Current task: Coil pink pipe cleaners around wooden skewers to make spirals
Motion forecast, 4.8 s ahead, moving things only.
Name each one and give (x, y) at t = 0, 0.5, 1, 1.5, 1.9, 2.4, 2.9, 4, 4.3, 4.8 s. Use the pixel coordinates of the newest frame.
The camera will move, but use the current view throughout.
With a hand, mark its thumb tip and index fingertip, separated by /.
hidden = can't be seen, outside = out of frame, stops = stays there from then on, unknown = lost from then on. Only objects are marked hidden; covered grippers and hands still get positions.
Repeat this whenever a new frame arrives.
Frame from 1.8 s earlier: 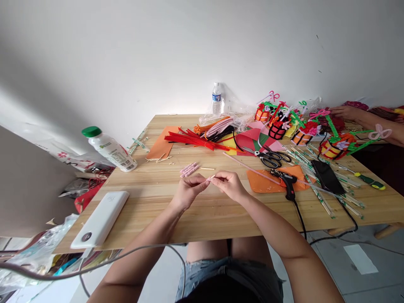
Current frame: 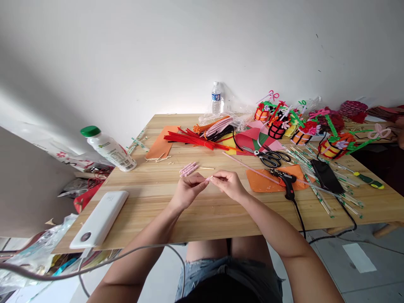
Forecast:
pink pipe cleaner coiled on a short skewer: (209, 178) (208, 180) (208, 180) (208, 180) (208, 182) (208, 182) (206, 187) (208, 184) (204, 187) (204, 186)
left hand: (211, 183)/(209, 185) (211, 183)/(210, 188) (210, 182)/(210, 188) (210, 183)/(211, 188) (208, 180)/(212, 189) (210, 183)/(212, 189) (209, 182)/(213, 190) (208, 181)/(210, 189) (205, 184)/(203, 195) (207, 183)/(206, 192)

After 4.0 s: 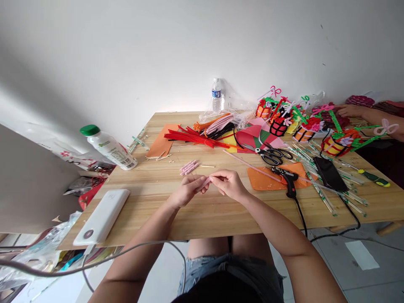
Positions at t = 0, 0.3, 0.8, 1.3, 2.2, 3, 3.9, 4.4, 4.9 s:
left hand: (207, 179)/(210, 187) (204, 182)/(202, 193) (207, 181)/(206, 191) (208, 180)/(207, 189) (206, 175)/(199, 191) (208, 176)/(205, 187) (208, 178)/(204, 182) (210, 184)/(205, 189) (207, 182)/(205, 185)

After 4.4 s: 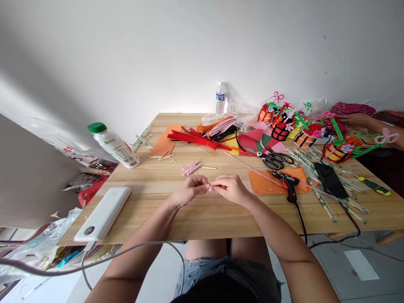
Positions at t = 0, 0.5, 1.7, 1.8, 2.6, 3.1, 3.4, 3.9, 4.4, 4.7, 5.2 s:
pink pipe cleaner coiled on a short skewer: (210, 187) (210, 184) (211, 183) (212, 183) (214, 179) (211, 179) (213, 180) (195, 168) stops
pink pipe cleaner: (253, 169) (253, 169) (253, 169) (253, 169) (253, 169) (253, 169) (253, 169) (253, 169) (246, 168) (234, 164) (215, 185)
left hand: (213, 186)/(207, 190) (209, 184)/(207, 187) (209, 180)/(209, 189) (211, 182)/(209, 191) (212, 181)/(207, 187) (213, 181)/(208, 187) (213, 183)/(208, 187) (200, 172)/(197, 173) (183, 163)/(184, 162) (200, 169)/(199, 165) (211, 187)/(217, 184)
right hand: (210, 187)/(210, 190) (211, 184)/(209, 185) (215, 178)/(216, 182) (215, 179)/(216, 183) (217, 175)/(215, 181) (216, 175)/(215, 179) (216, 174)/(216, 179) (231, 166)/(230, 167) (244, 166)/(240, 166) (235, 169)/(229, 164) (216, 187)/(210, 188)

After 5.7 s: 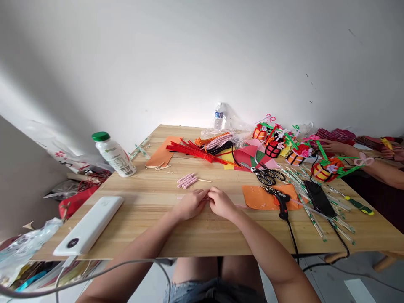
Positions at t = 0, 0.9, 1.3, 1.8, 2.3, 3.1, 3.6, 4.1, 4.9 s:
pink pipe cleaner: (207, 195) (229, 192) (221, 189) (218, 192) (218, 192) (222, 197) (219, 195) (215, 196) (206, 201)
short wooden skewer: (205, 180) (203, 188) (206, 184) (213, 208) (210, 211) (198, 184) (200, 187) (202, 189) (199, 202)
left hand: (206, 199)/(209, 200) (183, 176)/(183, 174) (194, 176)/(195, 179) (205, 193)/(204, 194) (212, 213)/(209, 205) (203, 187)/(202, 185) (202, 187)/(206, 190) (203, 189)/(205, 194) (202, 200)/(199, 209)
right hand: (212, 200)/(206, 202) (212, 187)/(207, 190) (216, 187)/(209, 186) (215, 189)/(209, 190) (213, 190)/(212, 188) (210, 190)/(207, 193) (209, 191)/(207, 193) (209, 195)/(201, 190) (204, 203)/(199, 201)

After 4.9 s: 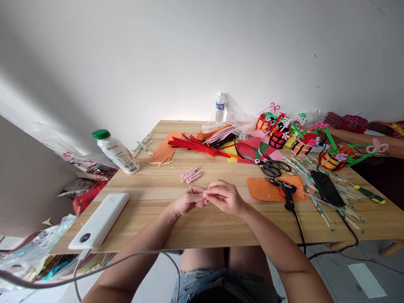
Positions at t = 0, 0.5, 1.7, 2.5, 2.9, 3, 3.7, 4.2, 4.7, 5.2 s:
pink pipe cleaner: (210, 195) (213, 194) (213, 187) (213, 189) (213, 190) (213, 190) (212, 190) (210, 186) stops
short wooden skewer: (203, 196) (205, 195) (206, 187) hidden hidden hidden hidden (207, 187) hidden hidden
left hand: (207, 194)/(204, 203) (207, 192)/(205, 203) (209, 187)/(210, 188) (208, 190)/(210, 192) (209, 190)/(209, 194) (210, 190)/(209, 195) (207, 189)/(206, 195) (210, 190)/(210, 188) stops
right hand: (208, 197)/(204, 195) (210, 194)/(208, 195) (210, 187)/(212, 188) (210, 190)/(214, 190) (210, 191)/(214, 191) (209, 191)/(214, 191) (208, 191)/(212, 192) (210, 187)/(209, 186) stops

